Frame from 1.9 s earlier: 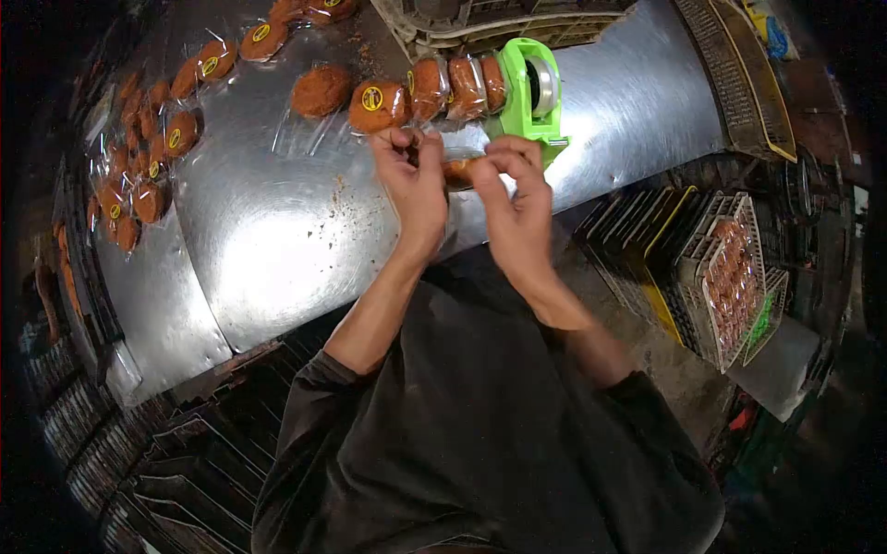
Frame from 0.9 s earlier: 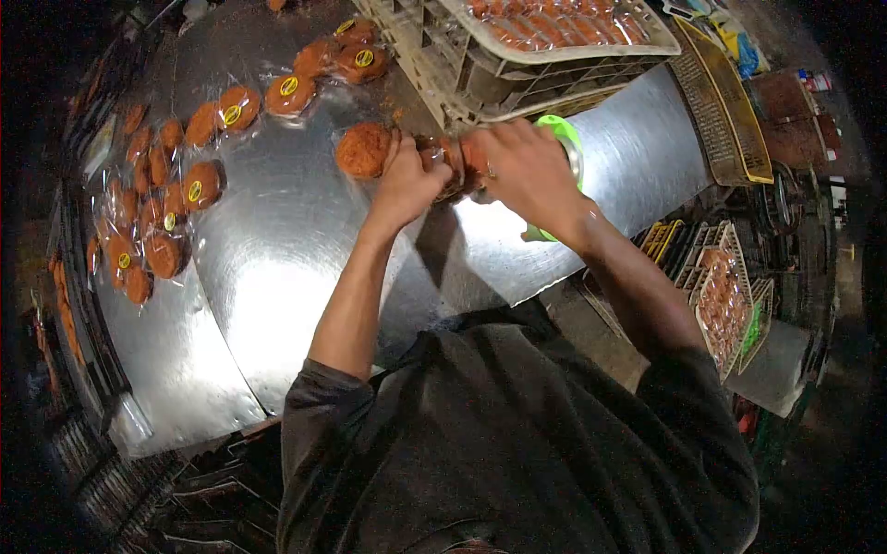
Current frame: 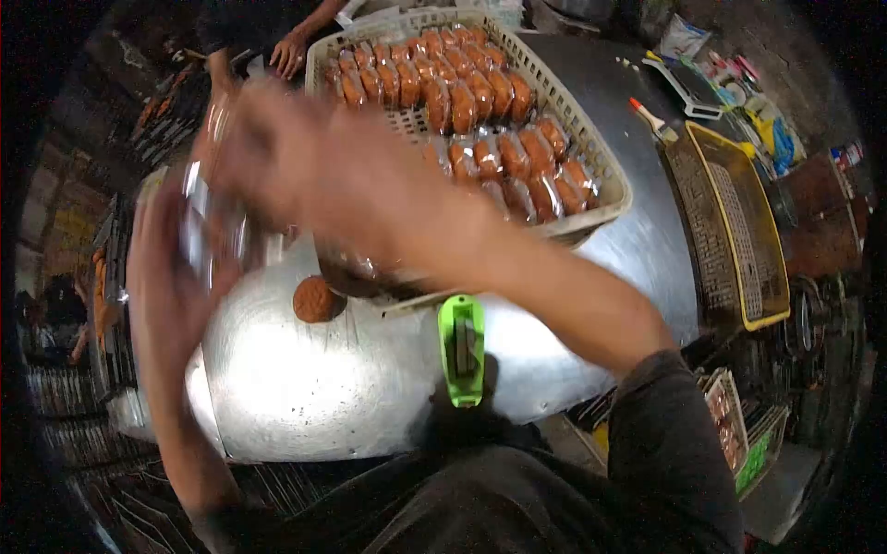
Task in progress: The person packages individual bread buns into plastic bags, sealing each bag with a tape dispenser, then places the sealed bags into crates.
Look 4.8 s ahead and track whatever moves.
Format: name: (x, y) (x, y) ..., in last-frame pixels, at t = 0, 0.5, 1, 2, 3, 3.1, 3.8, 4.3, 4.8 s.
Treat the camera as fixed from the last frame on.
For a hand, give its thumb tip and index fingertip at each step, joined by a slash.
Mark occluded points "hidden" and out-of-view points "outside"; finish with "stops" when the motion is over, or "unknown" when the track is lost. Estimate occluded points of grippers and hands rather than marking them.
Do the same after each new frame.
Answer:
black plastic crate: hidden hidden hidden (444, 531) (462, 514) (453, 514) outside outside (554, 269)
bagged bun: (208, 238) (389, 123) (383, 117) hidden hidden hidden hidden hidden hidden
row of bagged buns: (229, 173) (439, 120) (418, 111) hidden hidden hidden hidden hidden hidden
left hand: (239, 244)/(194, 170) (393, 148)/(375, 94) (381, 144)/(367, 84) (533, 504)/(573, 464) (412, 443)/(408, 421) (398, 432)/(410, 424) (474, 500)/(473, 480) (448, 504)/(468, 480) (226, 389)/(234, 372)
right hand: (260, 194)/(250, 153) (408, 108)/(385, 61) (438, 120)/(420, 89) outside (460, 492)/(461, 493) (453, 505)/(459, 498) outside unknown

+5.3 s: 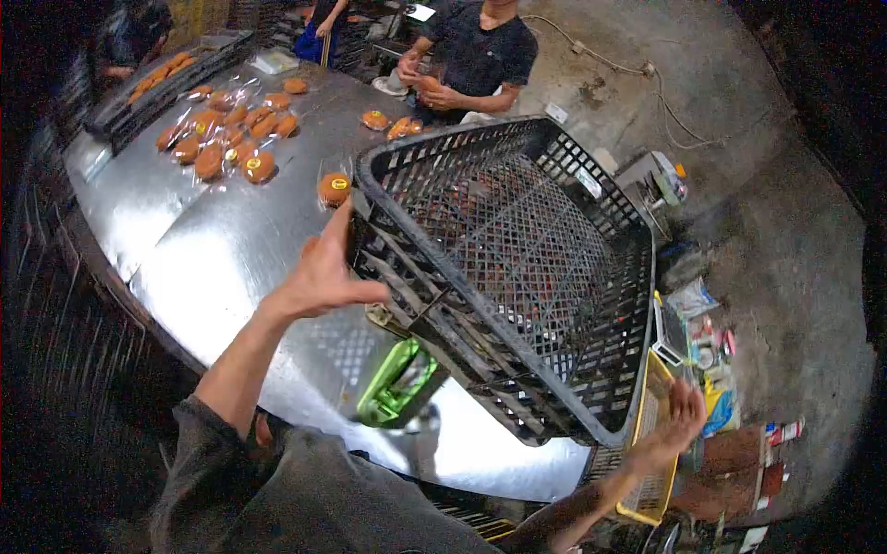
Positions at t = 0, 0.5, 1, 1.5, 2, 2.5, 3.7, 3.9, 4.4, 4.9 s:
black plastic crate: (513, 274) (537, 241) (528, 230) (528, 234) (516, 288) (531, 232) (527, 220) (523, 217) (537, 221) (519, 247)
left hand: (377, 268)/(352, 186) (448, 296)/(416, 225) (440, 265)/(415, 200) (423, 271)/(400, 207) (332, 366)/(323, 337) (378, 214)/(384, 205) (386, 189)/(376, 207) (388, 192)/(381, 210) (388, 207)/(390, 223) (315, 208)/(304, 201)
right hand: (674, 414)/(688, 381) (658, 329)/(652, 317) (662, 312)/(660, 293) (625, 352)/(631, 341) (629, 432)/(622, 392) (620, 351)/(608, 336) (723, 261)/(721, 263) (649, 258)/(654, 260) (405, 118)/(436, 106) (277, 394)/(291, 389)

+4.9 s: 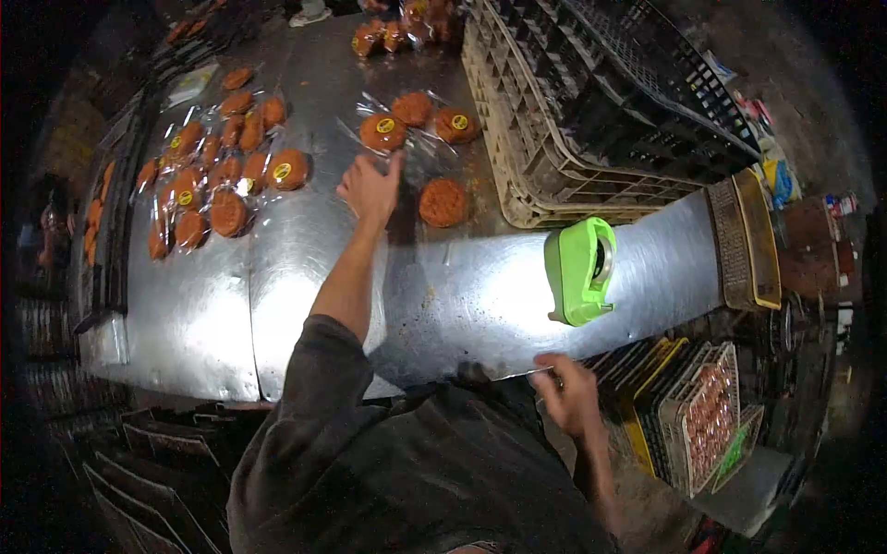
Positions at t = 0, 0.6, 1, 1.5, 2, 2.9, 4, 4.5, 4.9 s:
bagged bun with yellow sticker: (443, 202) (488, 285) (551, 307) (594, 320) (518, 341) (549, 334) (496, 291) (560, 270) (560, 270)
left hand: (404, 161)/(379, 163) (450, 238)/(478, 250) (582, 289)/(581, 290) (647, 308)/(636, 300) (566, 334)/(555, 321) (547, 305)/(524, 301) (519, 297)/(508, 274) (378, 227)/(357, 227) (454, 141)/(448, 150)
right hand: (546, 366)/(551, 353) (497, 301)/(524, 262) (640, 286)/(630, 287) (686, 289)/(678, 285) (562, 343)/(569, 331) (611, 293)/(605, 302) (543, 302)/(548, 286) (619, 276)/(615, 277) (570, 262)/(568, 260)

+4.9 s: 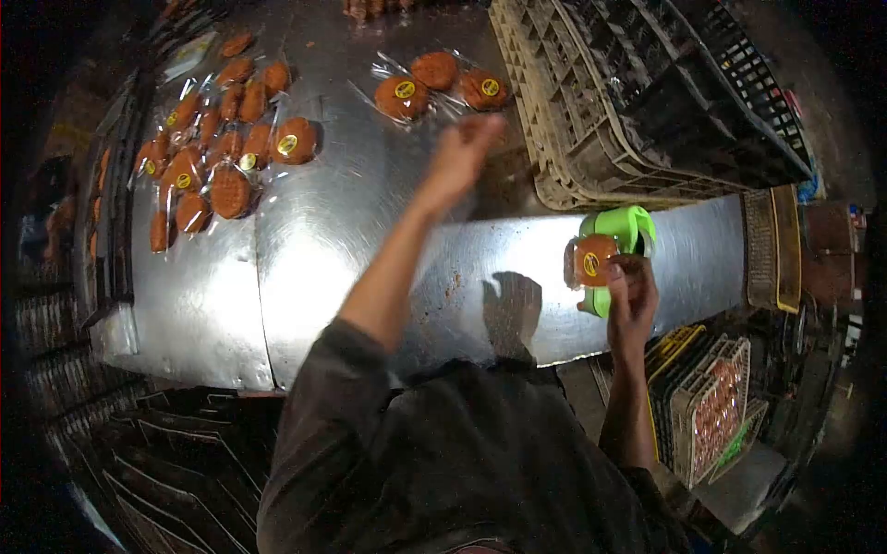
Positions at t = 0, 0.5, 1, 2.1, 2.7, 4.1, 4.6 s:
bagged bun with yellow sticker: hidden hidden (375, 209) (578, 371) (534, 361) (552, 313) (576, 319)
left hand: (493, 117)/(482, 123) (392, 122)/(327, 118) (401, 221)/(362, 197) (623, 380)/(615, 363) (521, 312)/(511, 300) (575, 328)/(571, 324) (592, 302)/(569, 309)
right hand: (617, 269)/(613, 264) (627, 314)/(627, 309) (559, 305)/(571, 286) (628, 371)/(618, 362) (633, 344)/(617, 337) (589, 323)/(596, 321) (644, 288)/(639, 293)

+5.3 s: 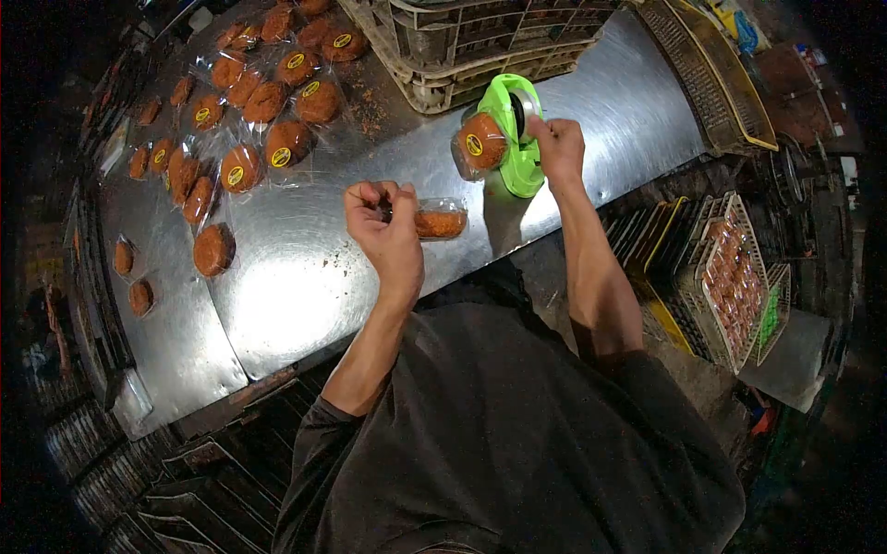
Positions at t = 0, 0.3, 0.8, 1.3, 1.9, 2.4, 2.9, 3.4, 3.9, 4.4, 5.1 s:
bagged bun with yellow sticker: (437, 220) (440, 212) (447, 217) (457, 138) stops
bagged bun with yellow sticker: (287, 144) (287, 144) (287, 144) (287, 144) (408, 178) (428, 223) (431, 198) (400, 228) (424, 203) (467, 189) (440, 225)
left hand: (408, 188)/(380, 197) (409, 178)/(385, 185) (406, 168)/(379, 167) (402, 94)/(365, 88) (360, 125)/(382, 129) (357, 188)/(375, 186) (380, 174)/(363, 161) (376, 185)/(369, 177) (413, 184)/(398, 181) (438, 151)/(408, 155) (410, 188)/(381, 189)
right hand: (526, 124)/(537, 137) (531, 179)/(532, 191) (428, 185)/(432, 169) (558, 121)/(562, 107) (404, 195)/(426, 133) (461, 160)/(443, 168) (422, 123)/(411, 119) (396, 198)/(392, 177) (421, 171)/(431, 169) (536, 143)/(541, 151) (430, 200)/(432, 183)

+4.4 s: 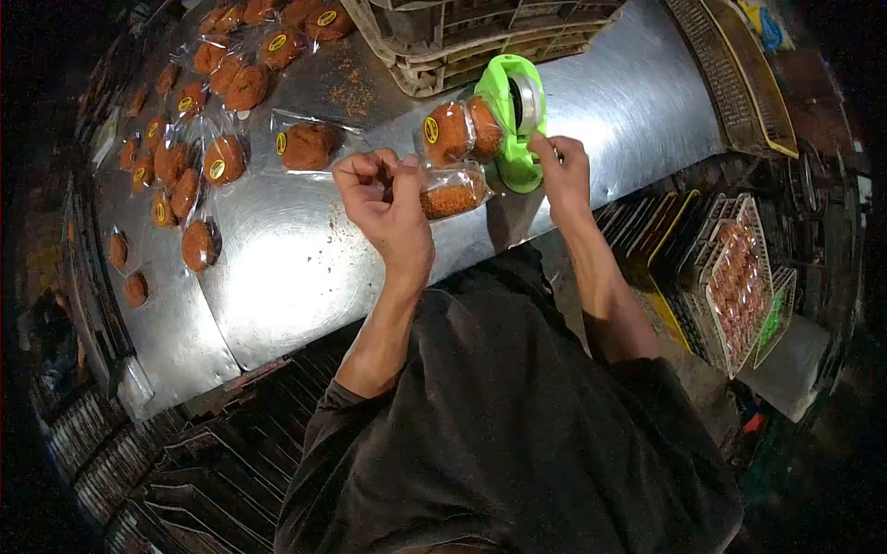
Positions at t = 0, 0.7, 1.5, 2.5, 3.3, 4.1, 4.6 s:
bagged bun with yellow sticker: (452, 194) (421, 232) (408, 126) stops
bagged bun with yellow sticker: (308, 145) (308, 145) (313, 145) (394, 279) (333, 255) (409, 193) (441, 202)
left hand: (411, 160)/(376, 168) (381, 202)/(347, 206) (319, 177)/(323, 112) (303, 212)/(328, 210) (297, 202)/(306, 199) (371, 155)/(346, 166) (408, 165)/(389, 174)
right hand: (536, 138)/(542, 146) (403, 216)/(409, 191) (413, 190)/(425, 155) (433, 187)/(424, 182) (336, 220)/(329, 187) (526, 139)/(541, 137) (491, 192)/(493, 196)

